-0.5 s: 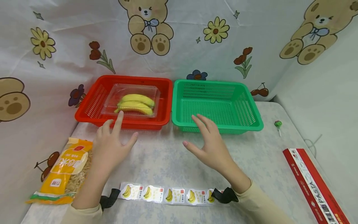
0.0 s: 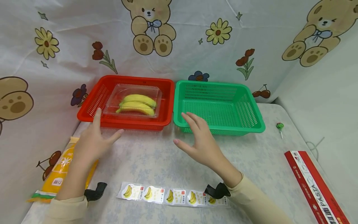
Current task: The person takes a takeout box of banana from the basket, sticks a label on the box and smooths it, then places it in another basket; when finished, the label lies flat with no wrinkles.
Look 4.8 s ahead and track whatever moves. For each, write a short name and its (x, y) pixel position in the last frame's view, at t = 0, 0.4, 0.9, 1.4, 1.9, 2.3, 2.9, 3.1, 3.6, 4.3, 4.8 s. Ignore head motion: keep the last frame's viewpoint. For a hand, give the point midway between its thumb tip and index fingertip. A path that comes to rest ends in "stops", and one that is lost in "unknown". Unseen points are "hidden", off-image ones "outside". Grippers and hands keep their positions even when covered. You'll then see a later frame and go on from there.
clear plastic takeout box of bananas: (134, 101) (134, 101) (134, 101) (134, 101) (134, 101) (132, 101) (132, 101) (132, 101) (132, 101) (131, 99) (131, 93)
left hand: (112, 119) (100, 115) (95, 110) stops
right hand: (180, 128) (173, 126) (168, 124) (160, 113) (150, 97) (146, 95) (148, 95) (149, 95) (149, 96) (149, 92) (151, 83)

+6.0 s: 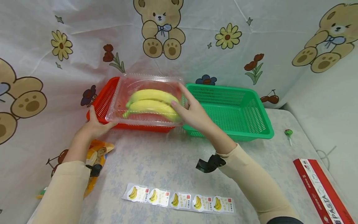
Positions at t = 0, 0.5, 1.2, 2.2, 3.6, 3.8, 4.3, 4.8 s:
clear plastic takeout box of bananas: (147, 101) (161, 110) (175, 117) (187, 133) (186, 162) (187, 163) (186, 162) (185, 159)
left hand: (105, 112) (106, 111) (122, 102) (167, 131) (167, 163) (167, 164) (167, 162) (167, 160)
right hand: (176, 91) (191, 103) (207, 112) (219, 128) (212, 167) (211, 168) (207, 165) (207, 162)

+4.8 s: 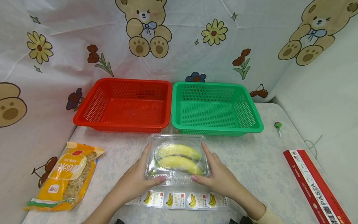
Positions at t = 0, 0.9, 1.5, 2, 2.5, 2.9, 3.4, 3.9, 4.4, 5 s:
left hand: (159, 160) (159, 155) (160, 155) (182, 170) (214, 196) (212, 200) (214, 202) (215, 204) stops
right hand: (199, 160) (199, 155) (200, 155) (218, 159) (226, 180) (226, 191) (225, 200) (224, 205) (224, 207) (222, 204)

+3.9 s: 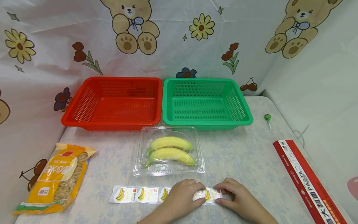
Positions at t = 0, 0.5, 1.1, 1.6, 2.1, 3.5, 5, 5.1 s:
white banana label sticker: (213, 195) (212, 195) (212, 194) (212, 193) (212, 193) (212, 194) (216, 189) (217, 189)
left hand: (208, 196) (210, 196) (211, 196) (210, 196) (210, 195) (211, 196) (214, 188) (214, 188)
right hand: (217, 197) (217, 198) (215, 195) (215, 194) (215, 192) (217, 195) (224, 186) (224, 186)

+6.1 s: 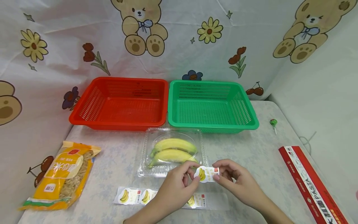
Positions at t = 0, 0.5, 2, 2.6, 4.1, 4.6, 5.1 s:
white banana label sticker: (208, 174) (190, 157) (172, 144) stops
left hand: (203, 174) (185, 157) (167, 143) (167, 143) (166, 148) (158, 148) (150, 150)
right hand: (218, 173) (198, 156) (178, 144) (178, 146) (183, 148) (204, 136) (243, 116)

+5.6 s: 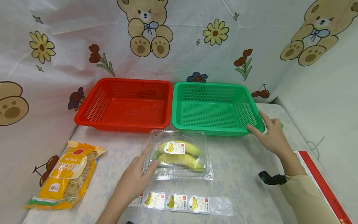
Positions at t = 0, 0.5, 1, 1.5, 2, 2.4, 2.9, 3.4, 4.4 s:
clear plastic takeout box of bananas: (178, 155) (178, 155) (179, 156) (179, 160) (177, 165) (180, 167) (188, 160) (201, 143) (215, 106)
white banana label sticker: (175, 148) (175, 148) (175, 149) (174, 154) (173, 158) (175, 158) (182, 151) (194, 132) (209, 96)
left hand: (156, 153) (158, 151) (155, 152) (154, 153) (150, 156) (150, 157) (155, 149) (168, 130) (189, 95)

